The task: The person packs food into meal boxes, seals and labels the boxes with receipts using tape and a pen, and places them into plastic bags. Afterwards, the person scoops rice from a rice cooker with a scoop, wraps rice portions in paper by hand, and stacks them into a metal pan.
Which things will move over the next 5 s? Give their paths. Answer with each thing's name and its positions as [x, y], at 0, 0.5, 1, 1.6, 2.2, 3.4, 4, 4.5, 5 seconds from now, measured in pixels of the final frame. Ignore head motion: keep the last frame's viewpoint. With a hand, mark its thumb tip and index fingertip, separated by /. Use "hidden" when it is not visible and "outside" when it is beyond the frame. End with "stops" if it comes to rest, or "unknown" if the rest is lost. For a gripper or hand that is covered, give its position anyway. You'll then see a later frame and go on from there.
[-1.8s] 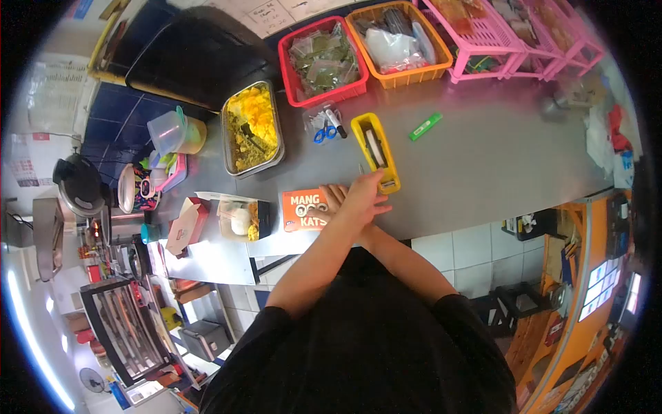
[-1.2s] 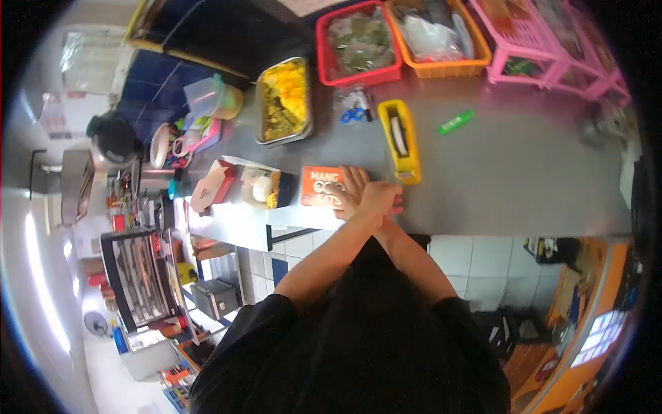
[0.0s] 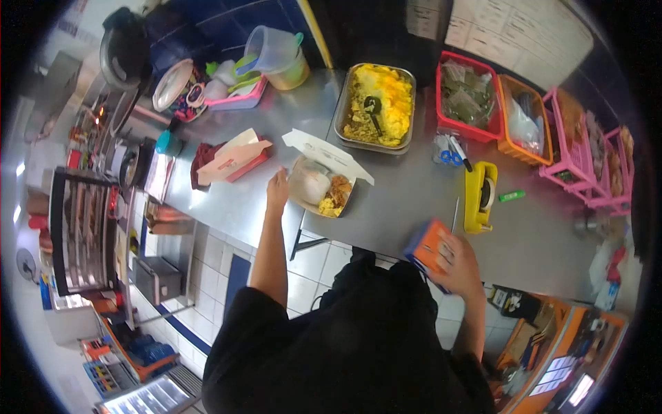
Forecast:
orange Mang Katsu meal box: [434, 252] [524, 255] stops
orange Mang Katsu meal box: [322, 184] [378, 205] [378, 208] [378, 211] [380, 217] [394, 221] [398, 224] [407, 226] [399, 223]
left hand: [280, 171]/[284, 174] [339, 192]/[340, 197] [348, 196]/[348, 176] [343, 210]/[344, 199] [354, 208]/[349, 207] [367, 238]/[391, 206] [489, 216]/[476, 217] [482, 234]/[476, 236] [396, 238]/[396, 247]
right hand: [434, 272]/[445, 237] [516, 245]/[539, 237] [402, 225]/[406, 197] [405, 234]/[403, 209] [405, 214]/[410, 216] [406, 247]/[400, 218] [397, 242]/[400, 216] [406, 248]/[409, 222] [400, 245]/[405, 220]

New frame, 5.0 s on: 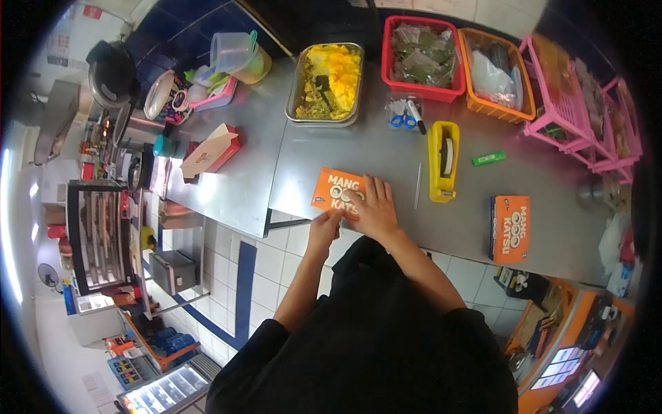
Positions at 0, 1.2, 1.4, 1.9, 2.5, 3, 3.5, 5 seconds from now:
orange Mang Katsu meal box: [510, 229] [510, 229] [510, 229] [508, 237] [557, 215] [553, 203] stops
orange Mang Katsu meal box: [342, 194] [528, 205] [530, 223] [520, 221] [574, 202] stops
left hand: [339, 209]/[342, 217] [370, 210]/[362, 214] [449, 230]/[437, 231] [527, 236]/[520, 231] [588, 214]/[585, 193] [586, 296]/[591, 269] [585, 295]/[590, 267] [601, 325]/[601, 321]
right hand: [348, 216]/[349, 190] [509, 227]/[544, 206] [522, 238]/[547, 223] [553, 253]/[541, 234] [586, 354]/[585, 355] [575, 386]/[575, 397] unknown

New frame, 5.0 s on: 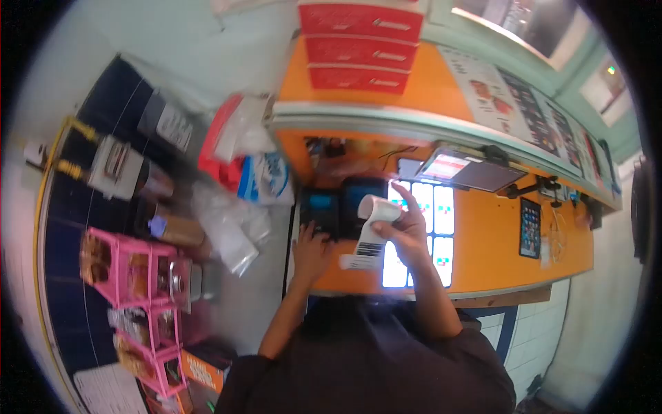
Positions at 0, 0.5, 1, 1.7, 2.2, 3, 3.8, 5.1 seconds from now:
white printed receipt: [372, 226] [340, 277] [347, 285] [334, 317] outside outside [201, 375] [211, 379]
left hand: [327, 241]/[322, 236] [328, 291]/[328, 293] [333, 301]/[334, 305] [325, 328]/[329, 325] outside outside [208, 393]/[198, 392] outside
right hand: [371, 229]/[384, 186] [340, 261]/[341, 240] [351, 306]/[337, 287] [340, 340]/[323, 341] outside outside [193, 381]/[183, 370] [208, 388]/[196, 378]

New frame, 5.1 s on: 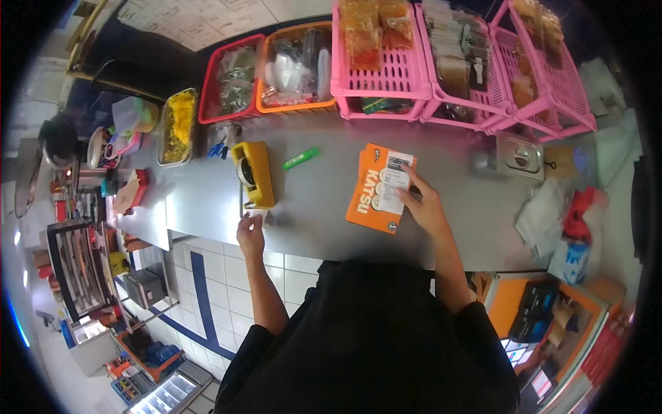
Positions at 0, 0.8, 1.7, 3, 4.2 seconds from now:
thin white pen: [241, 201] [241, 201] [241, 201] [243, 197] [369, 211]
left hand: [254, 217]/[255, 218] [382, 166]/[364, 144] [247, 210]/[254, 203] [244, 205]/[239, 211] [383, 204]/[379, 201]
right hand: [397, 192]/[404, 167] [398, 195]/[412, 163] [395, 192]/[402, 160] [391, 210]/[398, 177] [391, 213]/[400, 177]

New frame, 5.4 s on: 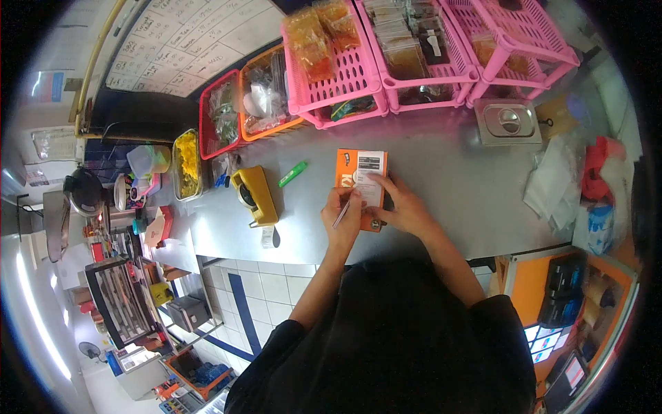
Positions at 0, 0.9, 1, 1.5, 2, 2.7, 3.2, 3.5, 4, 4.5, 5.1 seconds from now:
thin white pen: [343, 211] [348, 223] [344, 221] [345, 202] [235, 176] hidden hidden hidden hidden hidden hidden
clear plastic bag: hidden hidden hidden hidden hidden [566, 182] [565, 183] [570, 177] hidden [429, 232] [441, 287]
left hand: [357, 191]/[353, 192] [360, 203]/[357, 202] [358, 203]/[355, 202] [364, 199]/[360, 196] [230, 170]/[237, 175] [319, 223]/[328, 221] [391, 234]/[385, 235] [405, 241]/[400, 240] [434, 265]/[428, 259] [437, 270]/[438, 260] [441, 271]/[451, 269]
right hand: [372, 213]/[374, 175] [372, 213]/[375, 170] [373, 213]/[376, 170] [371, 215]/[379, 171] [442, 267]/[468, 253] [573, 194]/[582, 190] [547, 185]/[554, 184] [568, 189]/[568, 188] unknown

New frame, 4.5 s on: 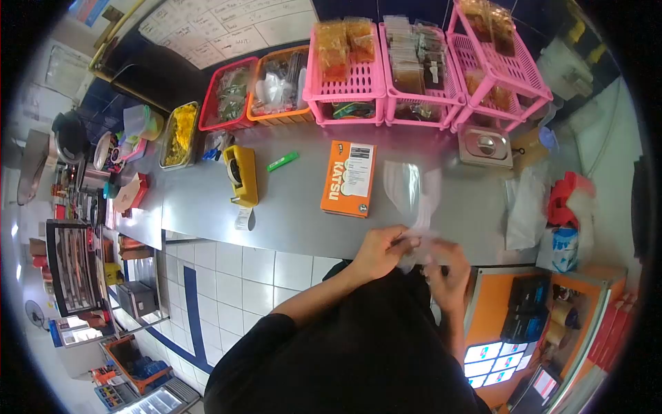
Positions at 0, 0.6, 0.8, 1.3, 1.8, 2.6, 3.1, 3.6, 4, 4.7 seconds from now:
orange Mang Katsu meal box: [355, 189] [355, 189] [355, 189] [355, 189] [355, 189] [355, 189] [355, 189] [355, 189] [367, 189] [381, 293]
orange Mang Katsu meal box: [349, 178] [349, 178] [349, 178] [349, 178] [349, 178] [349, 178] [349, 175] [470, 201] stops
white printed receipt: [358, 170] [358, 170] [358, 170] [358, 170] [358, 170] [358, 170] [359, 157] [479, 198] stops
clear plastic bag: [414, 205] [422, 258] [431, 268] [453, 304] [459, 280] [456, 256] [331, 279] [291, 278] [246, 282] [411, 295]
left hand: [417, 243]/[418, 238] [425, 236]/[432, 241] [444, 242]/[447, 240] [481, 283]/[475, 267] [451, 242]/[443, 236] [399, 239]/[405, 220] [309, 305]/[308, 304] [276, 290]/[270, 289] [234, 290]/[235, 281] [373, 285]/[389, 278]
right hand: [422, 258]/[433, 241] [445, 266]/[428, 252] [454, 286]/[434, 274] [472, 298]/[467, 294] [484, 297]/[477, 304] [505, 244]/[504, 235] [328, 183]/[348, 149] [361, 190]/[393, 162] [335, 195]/[364, 158] [400, 329]/[400, 282]

